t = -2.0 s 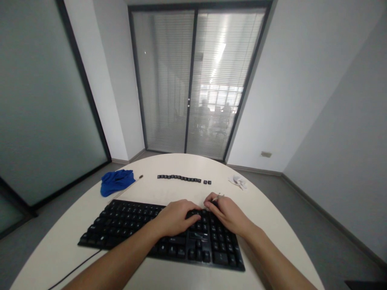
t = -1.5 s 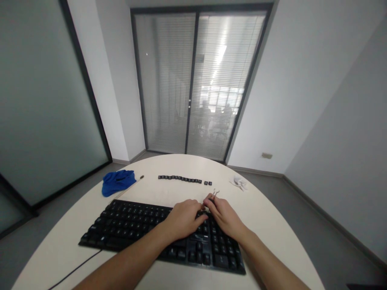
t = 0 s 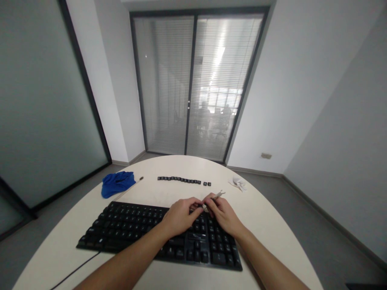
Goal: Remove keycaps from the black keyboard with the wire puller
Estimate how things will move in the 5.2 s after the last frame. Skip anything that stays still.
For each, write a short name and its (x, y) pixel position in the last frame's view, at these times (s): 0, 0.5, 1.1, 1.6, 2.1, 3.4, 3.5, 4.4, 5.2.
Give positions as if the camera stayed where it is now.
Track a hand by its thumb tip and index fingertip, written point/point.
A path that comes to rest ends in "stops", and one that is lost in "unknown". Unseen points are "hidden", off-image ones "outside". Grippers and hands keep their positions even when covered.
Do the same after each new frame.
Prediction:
wire keycap puller: (213, 199) (213, 202) (211, 206) (208, 207) (214, 204) (228, 192) (226, 190) (219, 185) (213, 184)
black keycap: (200, 206) (199, 205) (195, 202) (196, 203) (198, 205) (219, 191) (217, 190) (212, 183) hidden
left hand: (202, 208)/(204, 205) (201, 204)/(202, 205) (198, 195)/(196, 198) (197, 197)/(196, 198) (200, 202)/(199, 200) (200, 215)/(202, 217) (200, 215)/(202, 217) (202, 214)/(203, 217) (192, 205)/(199, 203)
right hand: (206, 197)/(206, 209) (205, 201)/(200, 205) (210, 196)/(203, 200) (198, 208)/(197, 203) (206, 204)/(202, 199) (221, 192)/(221, 189) (220, 191)/(220, 189) (215, 185)/(215, 182) (208, 180)/(206, 190)

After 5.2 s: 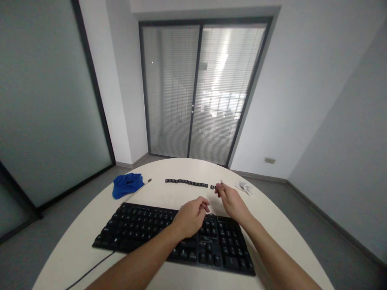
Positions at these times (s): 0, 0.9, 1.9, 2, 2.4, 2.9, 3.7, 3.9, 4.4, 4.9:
black keyboard: (177, 237) (215, 238) (242, 237) stops
wire keycap puller: (223, 188) (243, 214) (216, 202) (203, 203) (191, 203) (192, 199) (192, 199) (193, 199) (192, 200) (189, 201)
left hand: (202, 208)/(209, 206) (191, 199)/(187, 194) (181, 200)/(181, 206) (178, 197)/(180, 204) (174, 194)/(180, 201) (175, 202)/(177, 209) (160, 209)/(164, 209) (162, 219)/(166, 213) (161, 190)/(163, 187) (172, 206)/(176, 206)
right hand: (218, 184)/(214, 193) (245, 232)/(236, 216) (210, 194)/(206, 203) (194, 201)/(195, 207) (183, 203)/(182, 206) (185, 200)/(183, 206) (186, 199)/(184, 202) (185, 199)/(184, 203) (185, 200)/(184, 203) (183, 202)/(181, 209)

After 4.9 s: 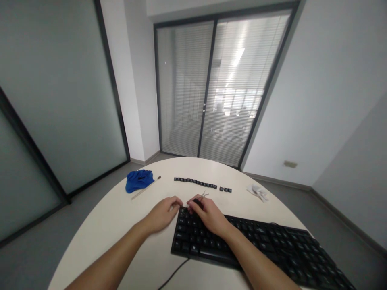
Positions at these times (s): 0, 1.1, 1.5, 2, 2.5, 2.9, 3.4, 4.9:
black keycap: hidden hidden hidden (186, 205) (183, 204) (183, 204) (181, 199) (175, 183)
left hand: (179, 205)/(183, 205) (181, 219)/(185, 211) (185, 214)/(190, 214) (186, 205)/(190, 208) (184, 204)/(187, 206) (187, 208)/(190, 203) (182, 196)/(184, 197) (175, 186)/(176, 182)
right hand: (190, 202)/(189, 209) (185, 208)/(182, 211) (188, 203)/(185, 209) (190, 199)/(185, 203) (190, 201)/(184, 203) (190, 200)/(185, 204) (188, 204)/(181, 205) (186, 206)/(182, 208)

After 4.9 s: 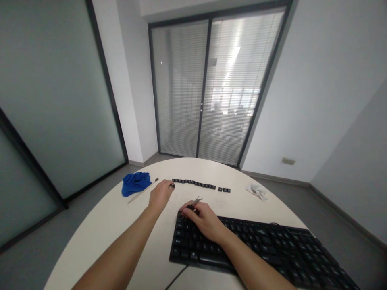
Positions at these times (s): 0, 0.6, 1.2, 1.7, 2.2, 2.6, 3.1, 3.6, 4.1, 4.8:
wire keycap puller: (191, 207) (191, 207) (191, 207) (191, 207) (191, 208) (191, 207) (196, 200) (193, 200) (191, 205) (190, 208)
left hand: (172, 188)/(174, 184) (172, 187)/(174, 184) (175, 190)/(176, 191) (172, 186)/(172, 183) (172, 186)/(172, 185) (170, 187)/(171, 185) (170, 187)/(170, 181) (170, 193)/(172, 188) (179, 220)/(188, 219) (186, 222)/(193, 219)
right hand: (184, 209)/(179, 211) (184, 209)/(180, 213) (183, 209)/(180, 214) (184, 209)/(181, 215) (183, 210)/(179, 214) (183, 210)/(180, 213) (190, 201)/(188, 208) (189, 202)/(188, 211) (185, 206)/(189, 215) (185, 210)/(184, 219)

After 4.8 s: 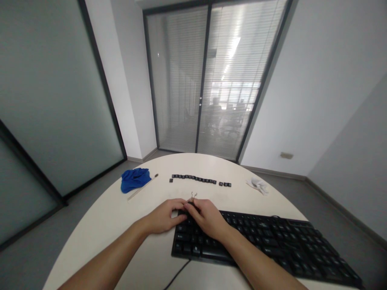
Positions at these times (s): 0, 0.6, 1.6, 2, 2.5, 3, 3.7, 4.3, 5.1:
wire keycap puller: (191, 204) (198, 195) (197, 195) (196, 196) (196, 195) (196, 196) (213, 199) stops
black keycap: hidden hidden (189, 204) (188, 204) (183, 198) (178, 197) (178, 187) (177, 187) (177, 183)
left hand: (187, 218)/(194, 214) (190, 210)/(195, 208) (188, 202)/(193, 204) (192, 207)/(195, 202) (185, 199)/(187, 195) (177, 197)/(180, 197) (178, 189)/(179, 187) (177, 192)/(180, 193) (177, 190)/(180, 189)
right hand: (186, 206)/(186, 214) (194, 193)/(191, 203) (193, 194)/(187, 202) (193, 194)/(187, 203) (193, 194)/(187, 201) (192, 196)/(186, 202) (211, 195)/(206, 202) stops

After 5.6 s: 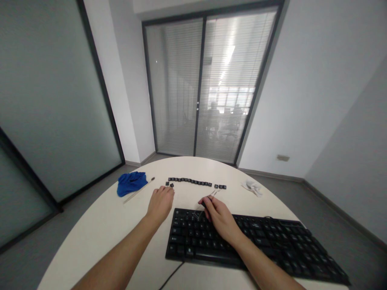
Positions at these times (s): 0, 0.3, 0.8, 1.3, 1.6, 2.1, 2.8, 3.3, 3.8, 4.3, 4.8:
wire keycap puller: (207, 201) (207, 200) (208, 200) (207, 200) (204, 206) (203, 201) (201, 200) (202, 200) (201, 202) (202, 203) (201, 206)
left hand: (172, 193)/(175, 195) (173, 193)/(175, 195) (173, 193)/(175, 194) (174, 193)/(176, 193) (183, 202)/(186, 206) (181, 212)/(187, 211) (187, 219)/(192, 214) (191, 213)/(193, 211) (193, 208)/(197, 208) (191, 204)/(193, 214) (192, 205)/(195, 206)
right hand: (205, 197)/(200, 205) (204, 197)/(200, 205) (204, 197)/(200, 205) (204, 199)/(199, 205) (199, 206)/(194, 214) (198, 202)/(193, 209) (199, 197)/(193, 204) (198, 199)/(193, 208) (197, 200)/(194, 215) (197, 202)/(190, 209) (194, 208)/(189, 209)

